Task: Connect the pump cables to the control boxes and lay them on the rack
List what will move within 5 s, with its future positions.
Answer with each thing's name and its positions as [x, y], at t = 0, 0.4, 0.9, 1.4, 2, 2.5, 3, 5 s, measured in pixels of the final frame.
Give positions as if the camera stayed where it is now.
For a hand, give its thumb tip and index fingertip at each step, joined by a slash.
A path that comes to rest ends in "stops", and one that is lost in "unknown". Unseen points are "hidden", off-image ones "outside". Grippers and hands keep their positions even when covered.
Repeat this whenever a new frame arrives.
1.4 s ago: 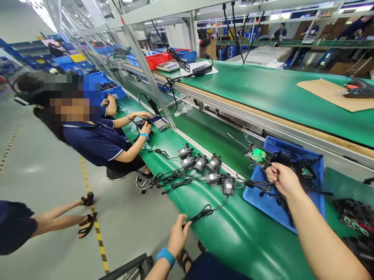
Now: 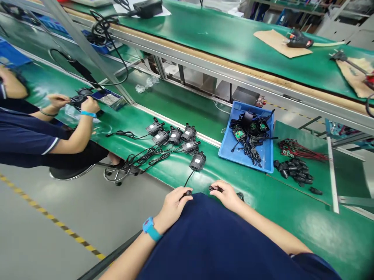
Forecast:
left hand: [190, 195]/[193, 192] [200, 195]/[206, 193] [199, 201]/[204, 195] [203, 200]/[209, 198] [208, 204]/[207, 204] [203, 204]/[201, 206] [198, 203]/[198, 207] unknown
right hand: [209, 192]/[210, 190] [213, 198]/[210, 198] [207, 203]/[204, 200] [206, 202]/[204, 201] [205, 201]/[211, 208] [200, 204]/[208, 209] [199, 205]/[205, 206] unknown

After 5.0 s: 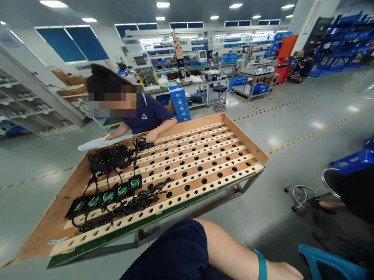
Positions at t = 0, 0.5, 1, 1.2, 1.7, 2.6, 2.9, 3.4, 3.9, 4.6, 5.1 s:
black control box with green circuit board: hidden hidden [126, 212] [119, 196] [114, 195] [144, 179] [154, 179] [164, 176] [159, 175] [154, 174] [152, 181]
black pump with cable: hidden hidden hidden [160, 149] [138, 149] [140, 153] stops

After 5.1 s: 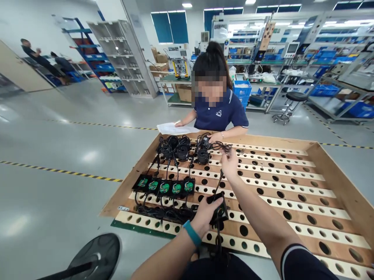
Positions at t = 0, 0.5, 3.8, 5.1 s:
black control box with green circuit board: [217, 208] [204, 192] hidden hidden
left hand: [223, 196]/[217, 197] [203, 185]/[202, 182] outside unknown
right hand: [223, 152]/[223, 149] [204, 195]/[206, 191] unknown

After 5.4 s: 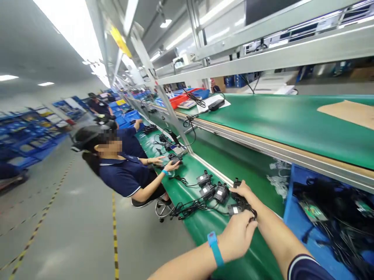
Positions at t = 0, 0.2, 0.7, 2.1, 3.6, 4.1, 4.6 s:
black pump with cable: [237, 191] [237, 191] [261, 239] [247, 250] [240, 244] [241, 246] [249, 249]
left hand: [256, 224]/[258, 226] [248, 237]/[250, 235] [196, 266]/[199, 264] outside outside outside outside
right hand: [230, 189]/[240, 182] [233, 187]/[242, 182] [254, 228]/[270, 225] outside unknown

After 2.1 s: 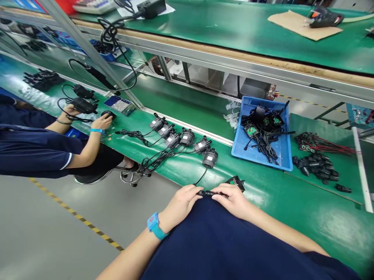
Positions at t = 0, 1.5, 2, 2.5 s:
left hand: [200, 195]/[205, 191] [215, 186]/[204, 190] [214, 193]/[206, 194] [207, 191]/[208, 191]

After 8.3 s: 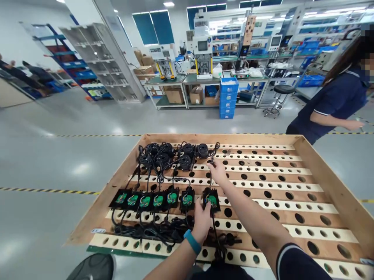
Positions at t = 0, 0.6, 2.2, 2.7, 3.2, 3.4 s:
black control box with green circuit board: [211, 200] [200, 197] hidden hidden hidden hidden
left hand: [211, 200]/[206, 196] [204, 200]/[200, 187] unknown
right hand: [207, 164]/[208, 159] [196, 187]/[199, 184] outside unknown

